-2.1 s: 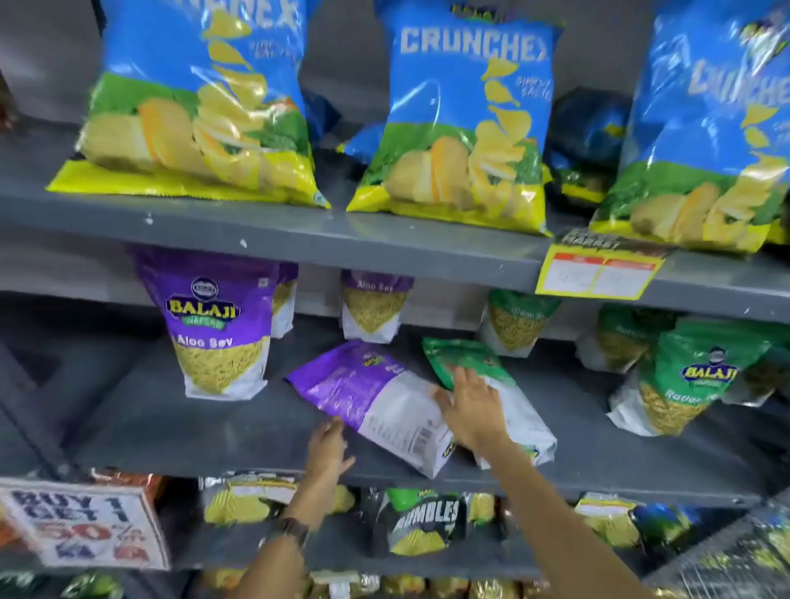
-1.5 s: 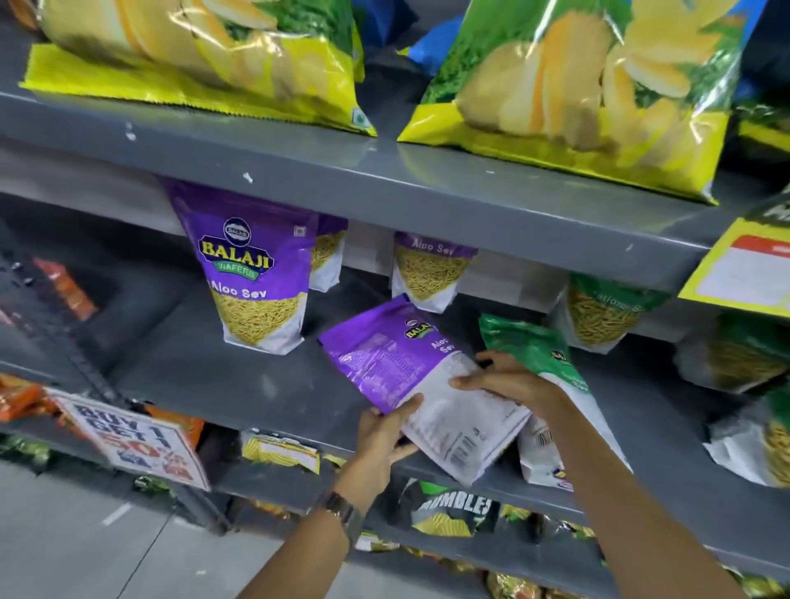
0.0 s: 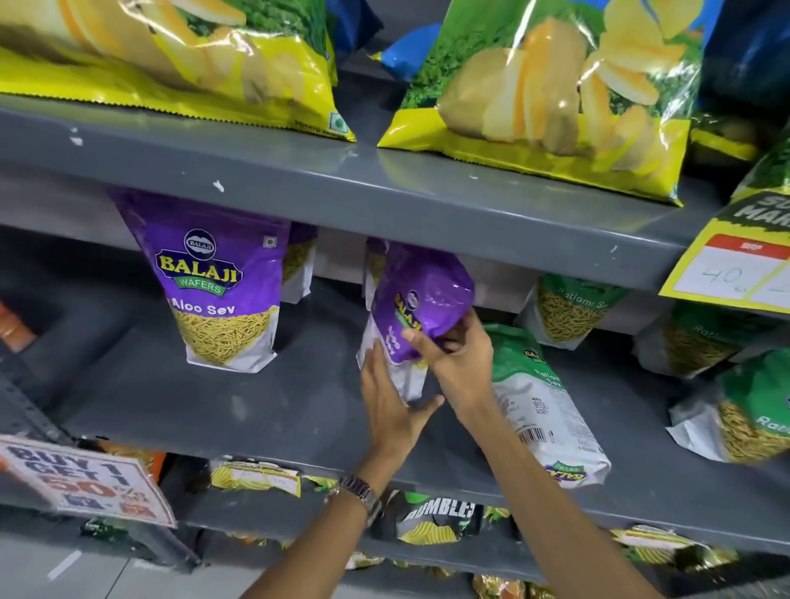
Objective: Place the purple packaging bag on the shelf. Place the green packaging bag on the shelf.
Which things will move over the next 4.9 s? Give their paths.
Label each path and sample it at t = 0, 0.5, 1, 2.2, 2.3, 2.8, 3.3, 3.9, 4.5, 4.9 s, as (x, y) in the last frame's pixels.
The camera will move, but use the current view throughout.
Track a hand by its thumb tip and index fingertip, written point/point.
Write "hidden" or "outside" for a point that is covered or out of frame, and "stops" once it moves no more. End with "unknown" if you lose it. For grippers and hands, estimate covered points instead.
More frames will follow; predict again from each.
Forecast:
purple Balaji Aloo Sev bag: (413, 315) (402, 319) (401, 320) (401, 329) stops
green Balaji Ratlami Sev bag: (541, 405) (541, 405) (541, 405) (554, 395) (570, 381) (605, 363) (643, 368) (651, 373) (624, 363) (643, 368)
left hand: (456, 391)/(381, 339) (392, 355)/(360, 315) (371, 352)/(358, 320) (516, 392)/(491, 382) (534, 384)/(507, 363) (553, 368)/(530, 337) (634, 438)/(588, 381) (649, 405)/(583, 361) (590, 383)/(558, 340) (621, 383)/(588, 351)
right hand: (401, 331)/(432, 312) (437, 318)/(472, 290) (424, 329)/(438, 310) (574, 406)/(560, 397) (584, 400)/(586, 379) (626, 368)/(633, 340) (665, 353)/(687, 336) (687, 371)/(678, 369) (656, 364)/(659, 345) (662, 370)/(675, 354)

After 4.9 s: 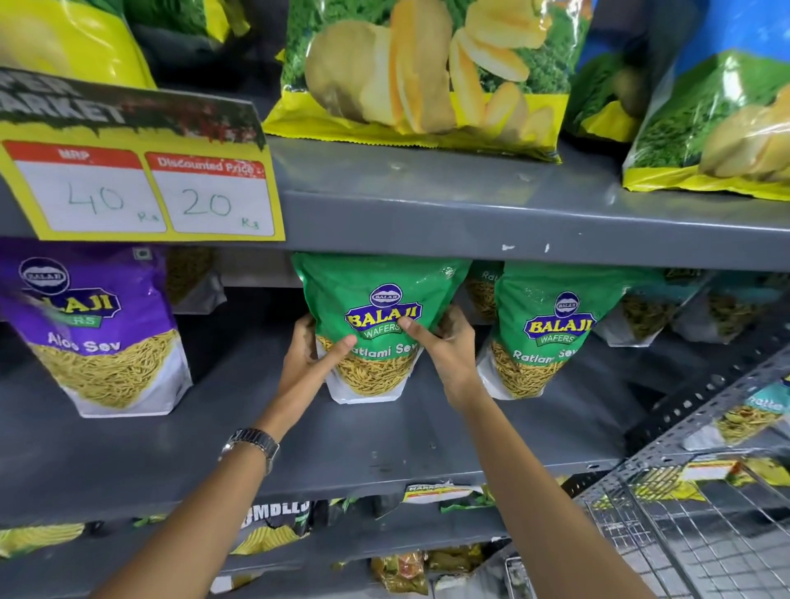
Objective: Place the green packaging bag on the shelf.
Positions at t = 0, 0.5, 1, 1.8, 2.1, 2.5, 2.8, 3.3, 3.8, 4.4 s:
green Balaji Ratlami Sev bag: (375, 325) (376, 324) (377, 323) (377, 323) (377, 323) (377, 323) (377, 323) (380, 320) (394, 360) (397, 382)
green Balaji Ratlami Sev bag: (552, 329) (552, 329) (552, 329) (545, 350) (560, 369) (564, 372) (585, 378) stops
left hand: (358, 344)/(338, 317) (351, 335)/(338, 313) (464, 363)/(463, 346) (525, 335)/(522, 333) (539, 356)/(537, 357) (544, 366)/(533, 362) (421, 418)/(421, 402) (348, 353)/(340, 331) (352, 397)/(338, 375) (357, 418)/(338, 393)
right hand: (403, 323)/(422, 304) (402, 322)/(426, 304) (594, 347)/(608, 346) (604, 346)/(598, 340) (633, 371)/(618, 364) (643, 379)/(629, 372) (508, 428)/(518, 418) (403, 352)/(404, 334) (417, 397)/(416, 378) (425, 423)/(422, 396)

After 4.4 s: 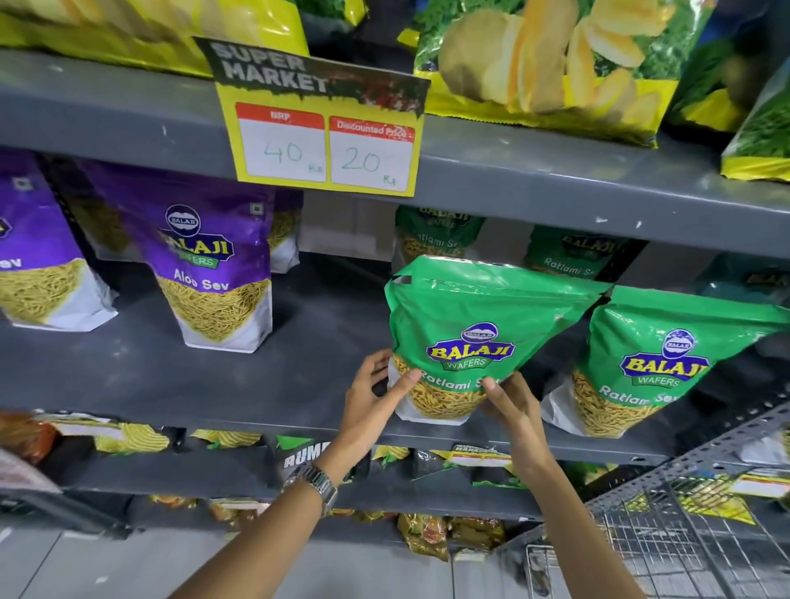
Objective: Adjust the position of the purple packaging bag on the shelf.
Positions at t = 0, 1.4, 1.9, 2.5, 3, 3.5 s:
purple Balaji Aloo Sev bag: (204, 259) (177, 289) (150, 299) (89, 296) stops
green Balaji Ratlami Sev bag: (469, 340) (289, 348) stops
purple Balaji Aloo Sev bag: (37, 249) (37, 249) (37, 249) (37, 249) (33, 250) outside
left hand: (421, 373)/(402, 351) (141, 314)/(152, 319) (108, 329)/(138, 334) outside outside outside
right hand: (483, 385)/(479, 364) (224, 339)/(231, 336) (218, 352)/(231, 350) outside/(12, 342) outside/(39, 258) outside

